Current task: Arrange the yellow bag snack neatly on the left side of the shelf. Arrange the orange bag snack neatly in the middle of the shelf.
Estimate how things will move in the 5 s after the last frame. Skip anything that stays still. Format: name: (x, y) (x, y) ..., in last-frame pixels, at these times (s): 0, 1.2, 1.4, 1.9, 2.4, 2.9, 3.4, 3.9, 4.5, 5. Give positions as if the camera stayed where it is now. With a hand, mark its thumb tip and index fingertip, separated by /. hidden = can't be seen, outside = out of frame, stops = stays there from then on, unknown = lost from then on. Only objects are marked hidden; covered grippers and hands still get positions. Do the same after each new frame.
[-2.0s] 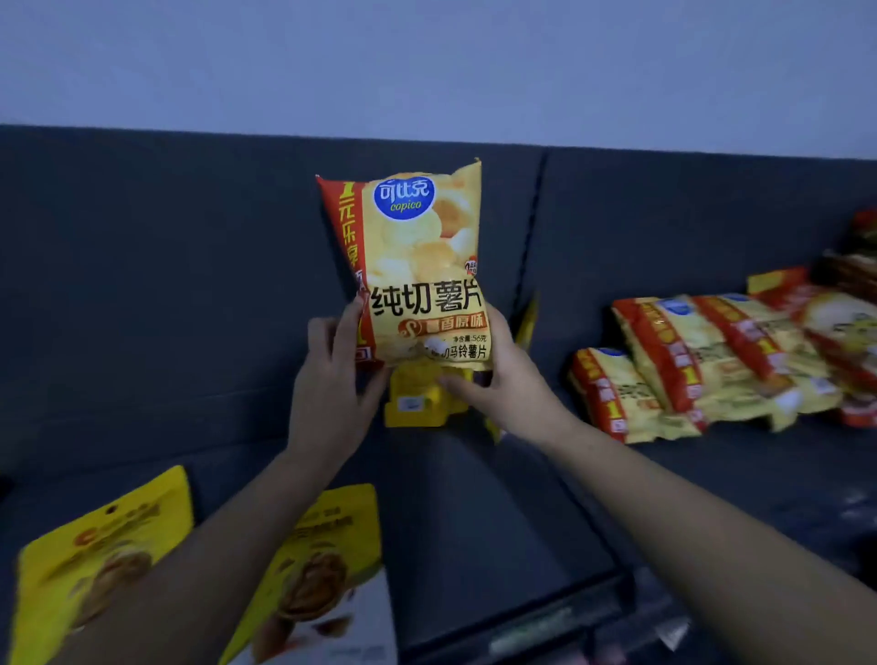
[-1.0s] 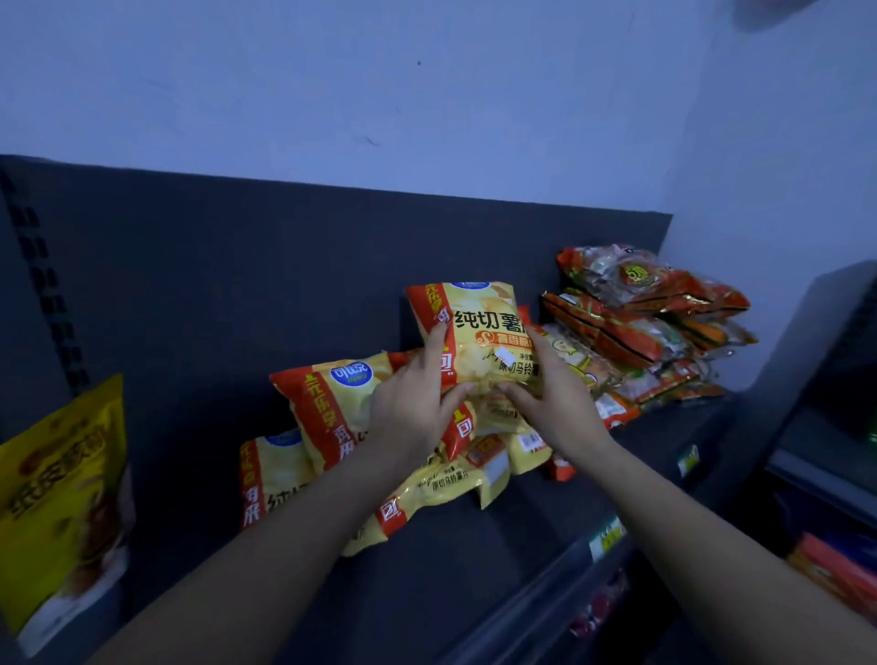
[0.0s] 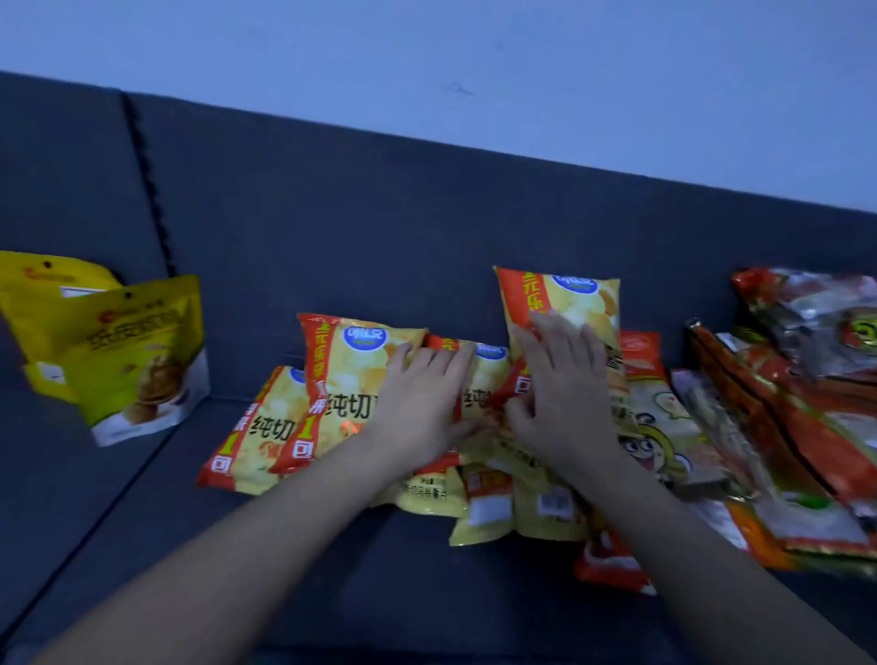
left hand: (490, 408)/(476, 326) outside outside outside outside outside outside outside outside outside
right hand: (521, 397)/(512, 339) outside outside outside outside outside outside outside outside outside

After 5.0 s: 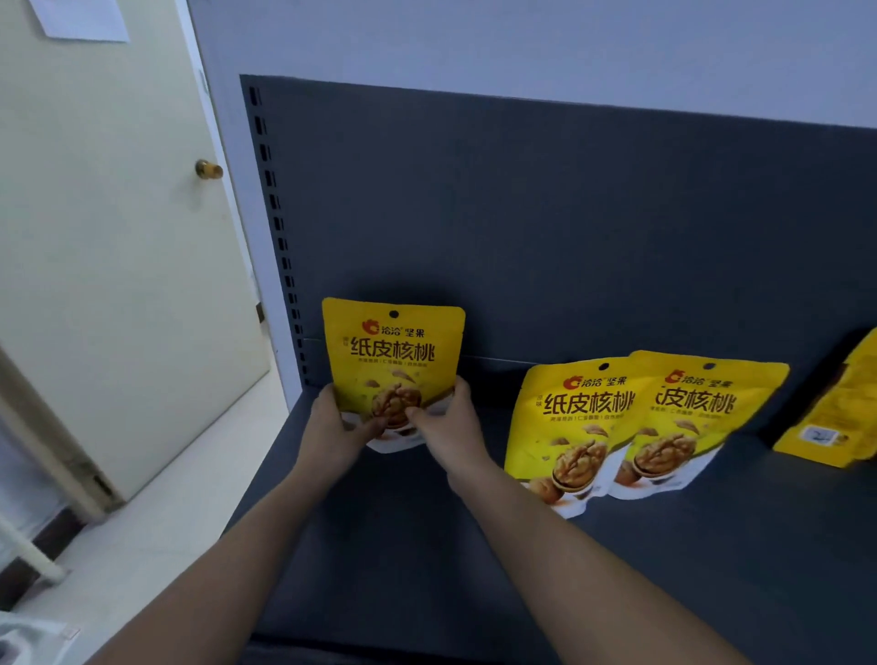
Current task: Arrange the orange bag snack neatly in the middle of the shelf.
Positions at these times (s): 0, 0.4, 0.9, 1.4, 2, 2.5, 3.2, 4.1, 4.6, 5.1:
yellow and white walnut pouch: (393, 373) (393, 369) (406, 330) stops
yellow herbal walnut pouch: (839, 409) (839, 409) (839, 409) (839, 409) (859, 404) outside outside (765, 579) (526, 535) (393, 463)
yellow and white walnut pouch: outside outside outside outside outside outside outside (765, 462) (632, 472) (537, 449)
left hand: (383, 422)/(353, 390) (379, 420)/(340, 396) (742, 415)/(731, 366) outside/(814, 418) outside/(867, 408) outside outside/(850, 425) outside/(701, 605) (503, 604)/(470, 548) (396, 518)/(344, 468)
right hand: (407, 410)/(433, 371) (402, 430)/(415, 391) (792, 404)/(768, 360) outside outside outside outside (768, 540)/(769, 556) (614, 520)/(627, 542) (545, 479)/(544, 470)

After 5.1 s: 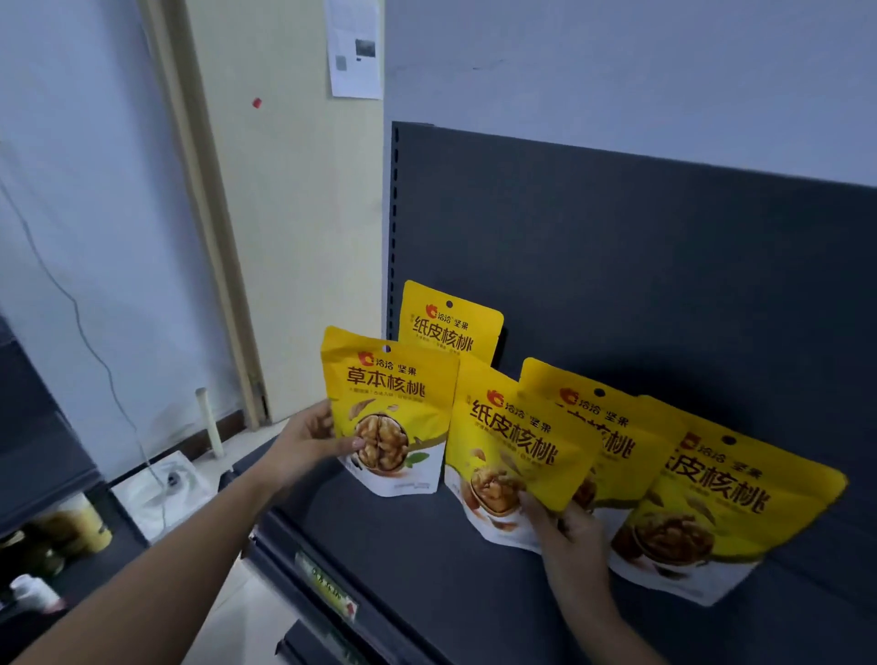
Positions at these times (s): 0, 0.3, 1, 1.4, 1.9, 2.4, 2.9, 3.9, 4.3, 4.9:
yellow and white walnut pouch: (706, 507) (706, 507) (706, 507) (706, 507) (706, 507) (673, 530) (485, 462) (395, 416) (393, 415) (394, 424)
yellow and white walnut pouch: (610, 432) (610, 432) (610, 432) (610, 432) (562, 454) (552, 479) (372, 399) (441, 359) (437, 355) (436, 381)
yellow herbal walnut pouch: (388, 414) (388, 374) (412, 309) (445, 308) stops
yellow and white walnut pouch: (514, 459) (485, 439) (433, 394) (431, 391) (462, 349) stops
left hand: (369, 451)/(366, 414) (389, 415)/(394, 386) (393, 396)/(405, 388) (366, 399)/(371, 398) (527, 499)/(520, 404) (502, 482)/(513, 486) (352, 407)/(358, 413) (380, 405)/(378, 406) (373, 403)/(377, 399) (373, 522)/(359, 523)
right hand: (520, 497)/(516, 483) (484, 474)/(487, 479) (433, 420)/(450, 450) (443, 444)/(452, 428) (714, 550)/(805, 557) (650, 568)/(652, 591) (503, 524)/(495, 529) (409, 464)/(413, 473) (414, 476)/(416, 487) (463, 531)/(479, 512)

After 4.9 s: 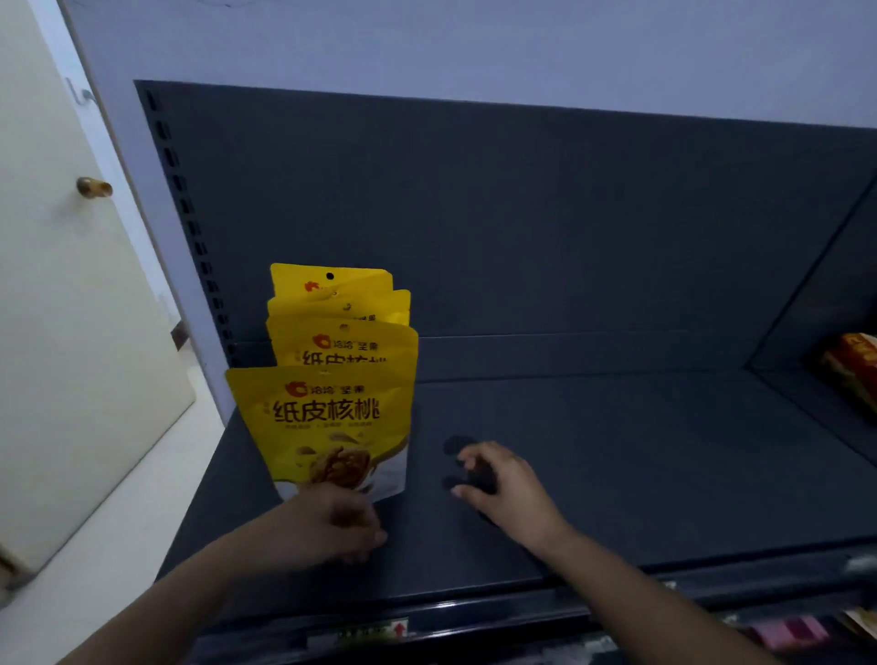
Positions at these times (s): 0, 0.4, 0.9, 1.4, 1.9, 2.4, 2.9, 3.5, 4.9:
yellow-orange potato chip bag with red stripe: hidden outside outside outside outside (859, 343) (631, 395) (491, 350) hidden
left hand: (384, 539)/(370, 551) (665, 483)/(657, 447) outside outside outside outside/(822, 323) (680, 447)/(602, 399) (486, 393)/(455, 357) outside/(859, 410)
right hand: (451, 487)/(456, 463) (724, 491)/(724, 453) outside outside outside outside/(836, 334) (657, 444)/(629, 367) (505, 393)/(507, 344) outside

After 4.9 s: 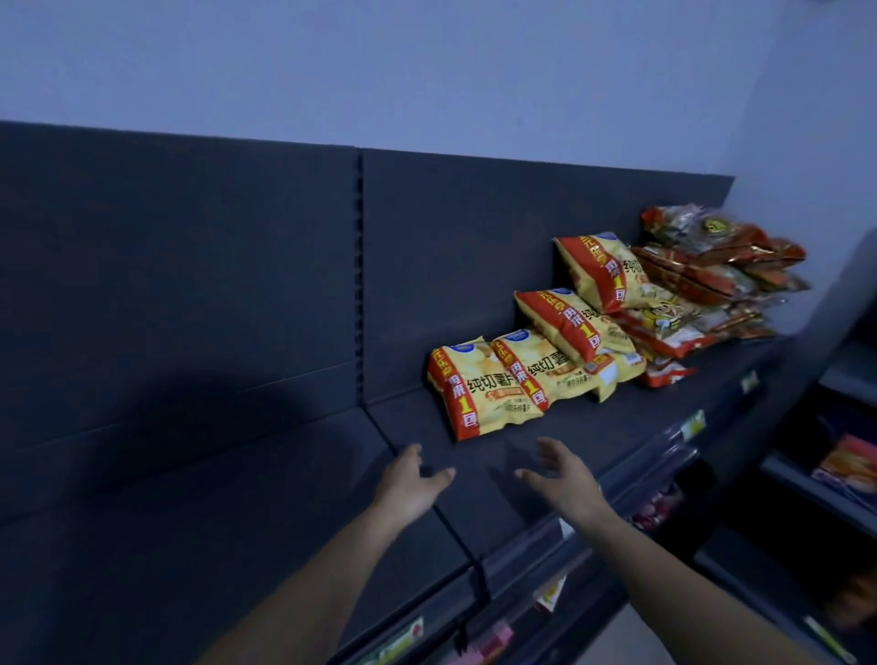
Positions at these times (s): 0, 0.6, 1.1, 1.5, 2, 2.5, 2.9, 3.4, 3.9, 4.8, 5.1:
yellow-orange potato chip bag with red stripe: (480, 388) (475, 381) (322, 407) outside outside outside outside outside outside stops
left hand: (453, 464)/(418, 440) (477, 408)/(453, 392) (296, 475)/(276, 403) outside outside outside outside outside (92, 635)/(91, 540) (545, 416)/(507, 374) (550, 400)/(506, 350)
right hand: (514, 469)/(533, 437) (493, 421)/(495, 404) (338, 481)/(341, 434) outside outside outside/(122, 565) outside outside (219, 599)/(201, 522) (585, 398)/(585, 363) (550, 407)/(551, 378)

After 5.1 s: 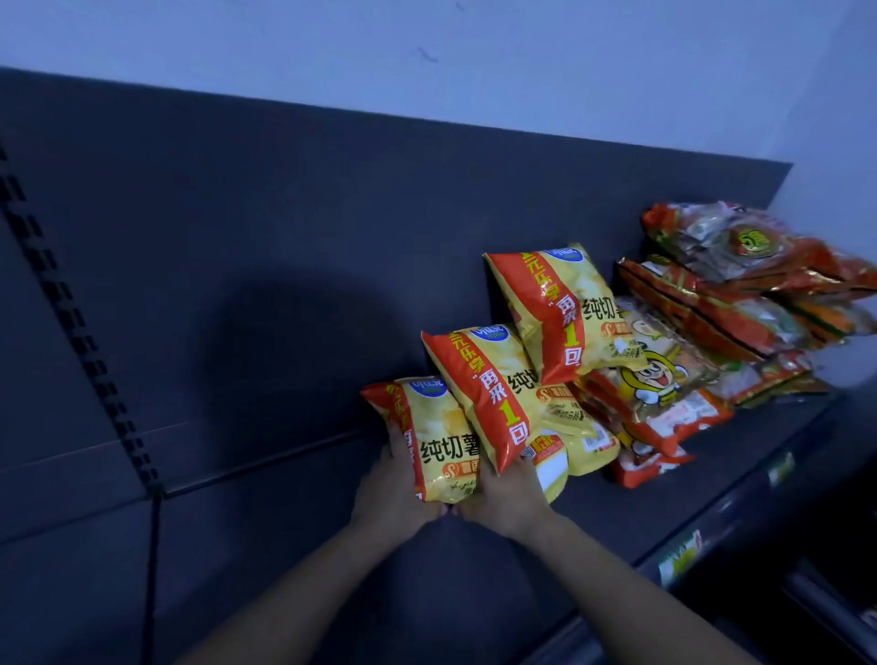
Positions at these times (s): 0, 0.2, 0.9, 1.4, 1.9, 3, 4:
yellow-orange potato chip bag with red stripe: (436, 439) (407, 445) hidden hidden hidden hidden hidden
yellow-orange potato chip bag with red stripe: (500, 387) (500, 387) (500, 387) (500, 387) (500, 387) (500, 387) (440, 454)
left hand: (452, 506)/(402, 415) (418, 503)/(372, 416) unknown
right hand: (449, 520)/(467, 463) (410, 520)/(437, 428) outside unknown

